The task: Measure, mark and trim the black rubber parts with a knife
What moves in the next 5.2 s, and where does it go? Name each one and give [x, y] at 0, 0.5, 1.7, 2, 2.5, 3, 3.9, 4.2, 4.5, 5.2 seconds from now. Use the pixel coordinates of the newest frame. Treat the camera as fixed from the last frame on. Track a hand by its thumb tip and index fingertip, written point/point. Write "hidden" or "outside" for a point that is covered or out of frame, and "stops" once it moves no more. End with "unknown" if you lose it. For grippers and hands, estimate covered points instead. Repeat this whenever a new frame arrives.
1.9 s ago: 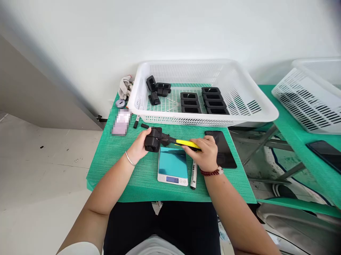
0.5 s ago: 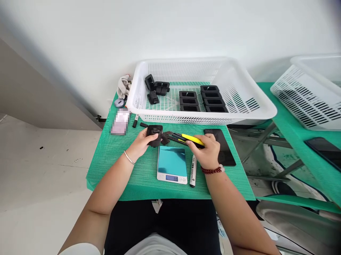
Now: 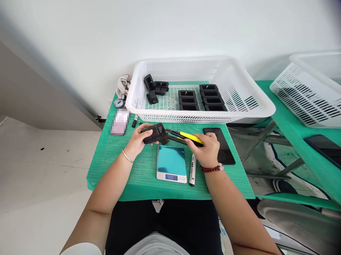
black rubber part: [153, 133] [152, 141] [152, 142] [153, 142] [150, 136] [157, 132] stops
left hand: [153, 131]/[153, 128] [151, 133]/[155, 134] [150, 135]/[155, 134] [151, 135]/[156, 134] [147, 129]/[151, 129] [158, 136]/[157, 127] [162, 139]/[158, 128] stops

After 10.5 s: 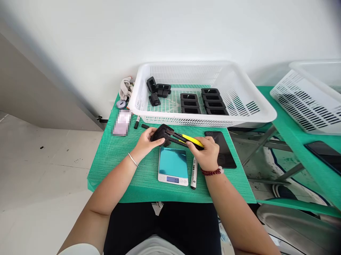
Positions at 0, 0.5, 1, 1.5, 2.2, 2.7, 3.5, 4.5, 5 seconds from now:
black rubber part: [162, 133] [162, 134] [162, 133] [163, 137] [152, 129] [155, 131] stops
left hand: [166, 139]/[161, 133] [167, 141]/[161, 134] [166, 141]/[161, 133] [166, 144]/[159, 133] [149, 128]/[145, 121] [150, 127]/[152, 126] [157, 132]/[157, 129] stops

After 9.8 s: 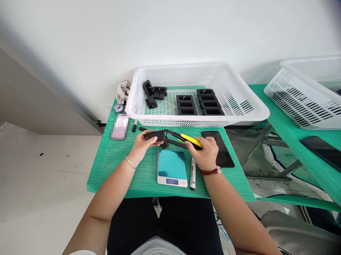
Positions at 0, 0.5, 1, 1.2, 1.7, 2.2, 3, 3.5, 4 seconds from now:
black rubber part: [155, 137] [151, 131] [155, 132] [158, 134] [158, 135] [160, 138] [160, 137] [161, 138] [155, 134]
left hand: [157, 136]/[156, 132] [150, 131]/[153, 131] [153, 133]/[157, 131] [156, 135]/[159, 130] [162, 144]/[159, 132] [164, 148]/[161, 134] [164, 148]/[161, 134] [164, 148]/[162, 134] [156, 139]/[154, 129]

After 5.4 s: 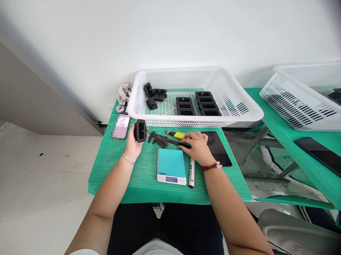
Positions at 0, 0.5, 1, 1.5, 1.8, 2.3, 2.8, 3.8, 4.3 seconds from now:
black rubber part: [140, 130] [140, 131] [140, 131] [147, 134] [154, 138] [155, 138] [155, 137] [157, 138] [157, 138]
black caliper: [170, 141] [172, 134] [172, 134] [173, 140] [171, 145] [173, 145] [174, 142] [175, 145] [174, 146]
left hand: [134, 122]/[144, 123] [134, 124]/[143, 123] [134, 124]/[143, 123] [141, 125]/[151, 125] [150, 129]/[159, 126] [152, 129]/[160, 128] [157, 139]/[160, 130] [153, 138]/[164, 130] [148, 134]/[161, 128]
right hand: [179, 144]/[180, 143] [183, 139]/[182, 140] [188, 137]/[186, 137] [181, 143]/[181, 140] [176, 149]/[185, 145] [176, 145]/[187, 146] [178, 142]/[187, 144] [172, 148]/[182, 146] [173, 149]/[180, 145]

